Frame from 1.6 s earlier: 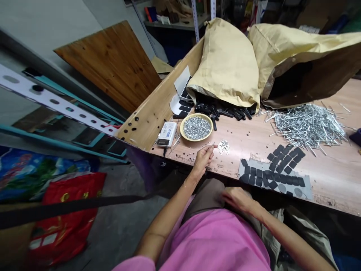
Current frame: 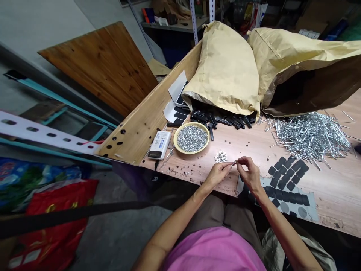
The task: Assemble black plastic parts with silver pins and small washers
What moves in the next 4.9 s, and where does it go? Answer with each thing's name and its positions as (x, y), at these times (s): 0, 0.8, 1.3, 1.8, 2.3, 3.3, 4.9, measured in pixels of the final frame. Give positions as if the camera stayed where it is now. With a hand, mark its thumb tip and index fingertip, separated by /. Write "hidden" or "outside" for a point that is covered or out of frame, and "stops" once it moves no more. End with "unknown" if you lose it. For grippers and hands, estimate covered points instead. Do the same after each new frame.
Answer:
silver pin: (233, 163) (238, 166) (241, 165) (246, 175) (251, 178) (255, 180) (262, 186)
left hand: (234, 165)/(236, 162) (239, 169)/(242, 167) (242, 168)/(243, 164) (249, 176)/(248, 180) (250, 179)/(253, 181) (254, 180)/(252, 185) (260, 188)/(261, 191)
right hand: (237, 163)/(237, 162) (242, 166)/(239, 166) (244, 166)/(241, 166) (250, 176)/(245, 175) (257, 180)/(250, 178) (258, 180)/(254, 184) (268, 193)/(258, 187)

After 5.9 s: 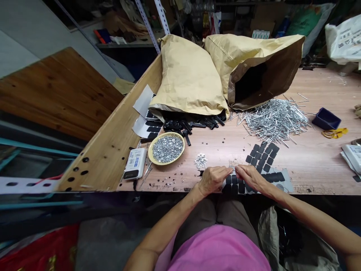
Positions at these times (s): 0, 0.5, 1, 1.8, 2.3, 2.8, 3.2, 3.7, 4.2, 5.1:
silver pin: (234, 169) (234, 160) (238, 163) (251, 162) hidden hidden hidden hidden hidden hidden
silver pin: hidden hidden hidden hidden hidden hidden (255, 164) (261, 155) (260, 152) (310, 176)
left hand: (228, 172)/(232, 172) (233, 161)/(236, 164) (238, 165)/(240, 167) (252, 159)/(252, 159) (222, 173)/(220, 164) (224, 174)/(221, 165) (224, 174)/(221, 165) (223, 174)/(221, 165) (223, 174)/(221, 164) (221, 177)/(218, 166)
right hand: (235, 166)/(239, 180) (239, 159)/(233, 156) (239, 159)/(240, 166) (255, 163)/(254, 166) (274, 149)/(270, 152) (270, 153)/(264, 157) (262, 162)/(260, 166) (267, 155)/(264, 160) (265, 153)/(263, 159) (316, 189)/(310, 188)

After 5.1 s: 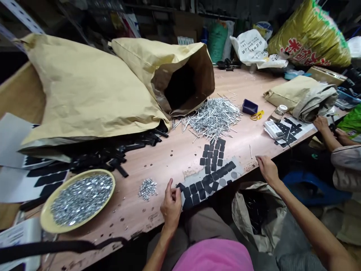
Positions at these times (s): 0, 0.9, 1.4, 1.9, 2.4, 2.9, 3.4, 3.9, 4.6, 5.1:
bunch of black plastic parts: hidden (150, 131) (148, 132) (144, 146) (141, 148) (133, 150) (124, 160) (156, 155) (168, 152) (170, 152)
silver pin: hidden hidden hidden hidden hidden hidden hidden (189, 133) (178, 142) hidden
left hand: (177, 190)/(171, 179) (143, 160)/(136, 155) (140, 148)/(139, 143) (150, 144)/(154, 142) (144, 140)/(150, 141) (139, 144)/(145, 143) (132, 149)/(135, 153) (172, 151)/(170, 153) (177, 154)/(172, 150) (182, 154)/(179, 150)
right hand: (256, 160)/(253, 161) (154, 134)/(154, 133) (148, 138)/(152, 131) (161, 138)/(165, 138) (163, 132)/(164, 128) (149, 153)/(153, 152) (142, 143)/(143, 144) (192, 133)/(194, 136) (186, 137)/(185, 140) (196, 132)/(195, 136)

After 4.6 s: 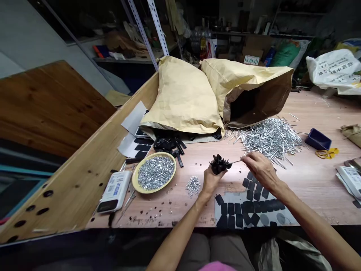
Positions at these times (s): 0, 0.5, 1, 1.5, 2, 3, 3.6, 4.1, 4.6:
bunch of black plastic parts: (219, 165) (222, 167) (221, 170) (224, 170) (224, 169) (229, 170) (225, 165) (226, 159) (227, 160)
silver pin: hidden (243, 152) (237, 154) (232, 163) hidden hidden hidden hidden hidden
silver pin: hidden hidden hidden hidden (246, 150) (231, 159) hidden hidden hidden
silver pin: hidden hidden hidden hidden hidden hidden (240, 142) (233, 151) (234, 151)
left hand: (226, 170)/(222, 164) (233, 173)/(230, 167) (230, 174)/(227, 168) (234, 176)/(229, 171) (235, 176)/(230, 170) (237, 176)/(232, 169) (233, 169)/(227, 164) (231, 167)/(227, 159) (234, 168)/(231, 159)
right hand: (245, 160)/(241, 161) (246, 153)/(243, 156) (241, 148)/(243, 141) (236, 159)/(237, 158) (247, 148)/(245, 150) (235, 155)/(235, 152) (242, 145)/(240, 149) (236, 150)/(229, 147) (236, 153)/(228, 140)

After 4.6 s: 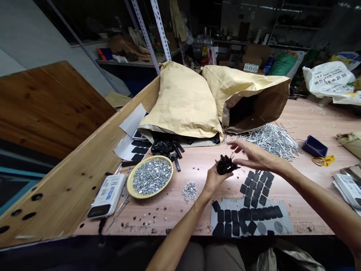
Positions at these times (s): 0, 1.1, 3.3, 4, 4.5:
bunch of black plastic parts: (225, 166) (226, 164) (229, 172) (232, 169) (230, 166)
right hand: (234, 159)/(226, 146) (235, 152)/(231, 153) (227, 180)/(233, 178) (230, 175)/(231, 169) (228, 160)/(224, 166)

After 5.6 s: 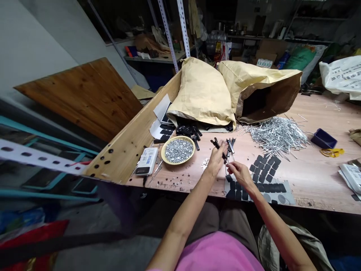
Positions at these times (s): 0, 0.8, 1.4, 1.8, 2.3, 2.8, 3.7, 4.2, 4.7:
black plastic part with pin: (226, 163) (202, 186) (206, 179) (214, 182) (219, 186) (221, 186) (225, 183) (228, 183) (227, 175)
small silver washer: hidden (213, 164) (212, 166) (219, 171) (225, 177) (226, 181) hidden hidden hidden
left hand: (226, 140)/(229, 144) (206, 177)/(209, 174) (211, 174)/(214, 170) (218, 177)/(221, 172) (224, 184)/(228, 179) (225, 186)/(230, 184) (228, 183)/(233, 181) (229, 184)/(235, 181) (231, 172)/(232, 174)
right hand: (229, 162)/(227, 167) (214, 163)/(213, 164) (212, 165)/(216, 163) (221, 173)/(220, 171) (226, 177)/(224, 177) (226, 182)/(226, 183) (233, 182)/(228, 181) (233, 180)/(232, 183) (235, 169)/(234, 175)

